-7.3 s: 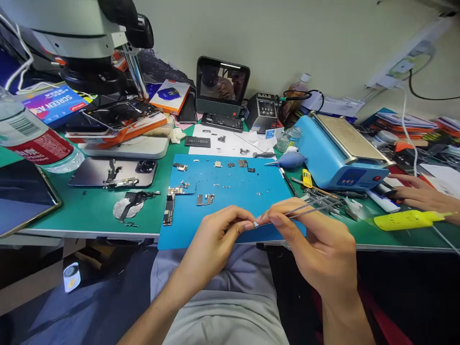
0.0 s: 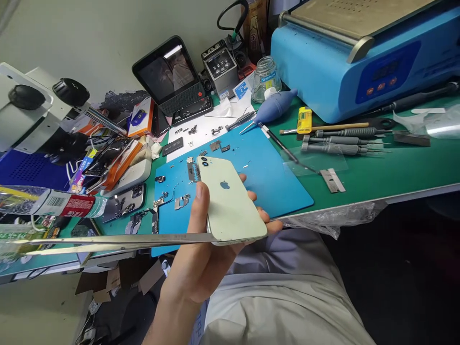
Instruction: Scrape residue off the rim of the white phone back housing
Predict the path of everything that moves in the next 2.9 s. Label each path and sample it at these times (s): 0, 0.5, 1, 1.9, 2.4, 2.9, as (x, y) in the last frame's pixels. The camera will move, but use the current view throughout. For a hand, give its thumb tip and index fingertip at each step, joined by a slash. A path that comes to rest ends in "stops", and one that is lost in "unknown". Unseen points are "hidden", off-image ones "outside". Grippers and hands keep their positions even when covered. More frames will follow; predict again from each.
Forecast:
white phone back housing: (229, 199) (226, 191) (240, 183) (248, 179) (232, 178) (225, 196)
metal tweezers: (119, 243) (126, 235) (147, 209) (186, 196) (206, 155) (222, 159)
yellow squeeze bottle: hidden hidden hidden (313, 144) (314, 209) (270, 226)
left hand: (206, 175)/(244, 175) (209, 169)/(241, 168) (224, 169)/(258, 180) (242, 168)/(239, 199) (229, 161)/(247, 172) (231, 171)/(230, 191)

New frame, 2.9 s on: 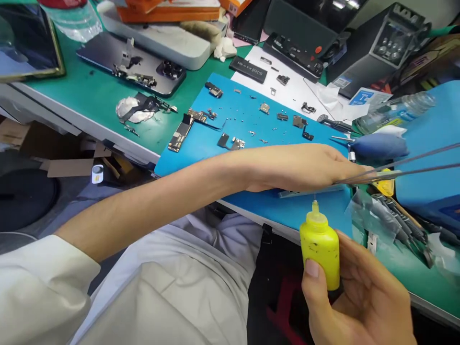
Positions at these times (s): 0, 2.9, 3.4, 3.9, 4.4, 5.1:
white phone back housing: (309, 192) hidden hidden hidden (365, 197) (383, 200)
metal tweezers: (406, 167) (373, 185) (380, 185) outside (344, 178) (339, 181)
yellow squeeze bottle: (320, 249) hidden hidden hidden outside outside
left hand: (359, 179)/(366, 205) (337, 166)/(341, 191) (362, 171)/(350, 200) (358, 184)/(380, 207) (421, 190)/(395, 200) (448, 193)/(376, 217)

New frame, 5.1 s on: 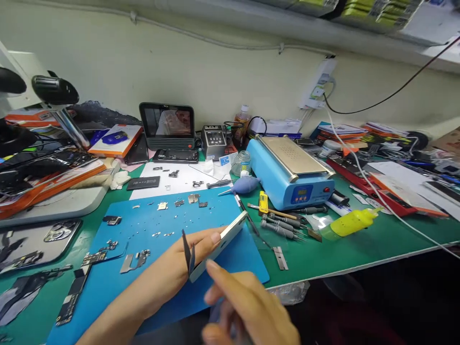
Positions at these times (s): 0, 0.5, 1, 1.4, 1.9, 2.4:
white phone back housing: (218, 246) (228, 227) (216, 226) (210, 229) (209, 230) (205, 245)
metal tweezers: (188, 254) (208, 252) (230, 238) (227, 232) (227, 231) (190, 224)
thin clear plastic pry sheet: (264, 236) hidden hidden hidden hidden (238, 235)
left hand: (229, 230)/(231, 253) (230, 234)/(221, 259) (221, 234)/(213, 255) (216, 235)/(208, 257) (216, 236)/(204, 259) (210, 220)/(216, 239)
right hand: (217, 311)/(212, 261) (192, 268)/(183, 265) (191, 259)/(185, 260) (190, 256)/(186, 256) (192, 254)/(189, 258) (250, 235)/(244, 215)

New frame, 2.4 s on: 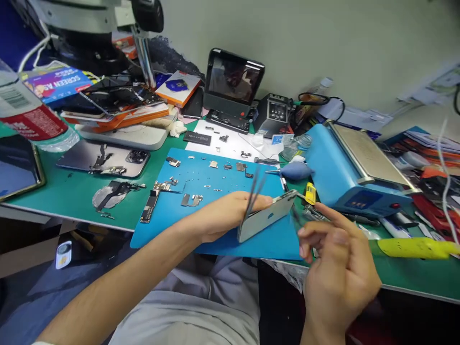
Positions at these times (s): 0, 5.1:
white phone back housing: (267, 217) (260, 222)
metal tweezers: (253, 194) (230, 200)
thin clear plastic pry sheet: (297, 219) (324, 227)
left hand: (282, 196)/(276, 215) (243, 207)/(241, 210)

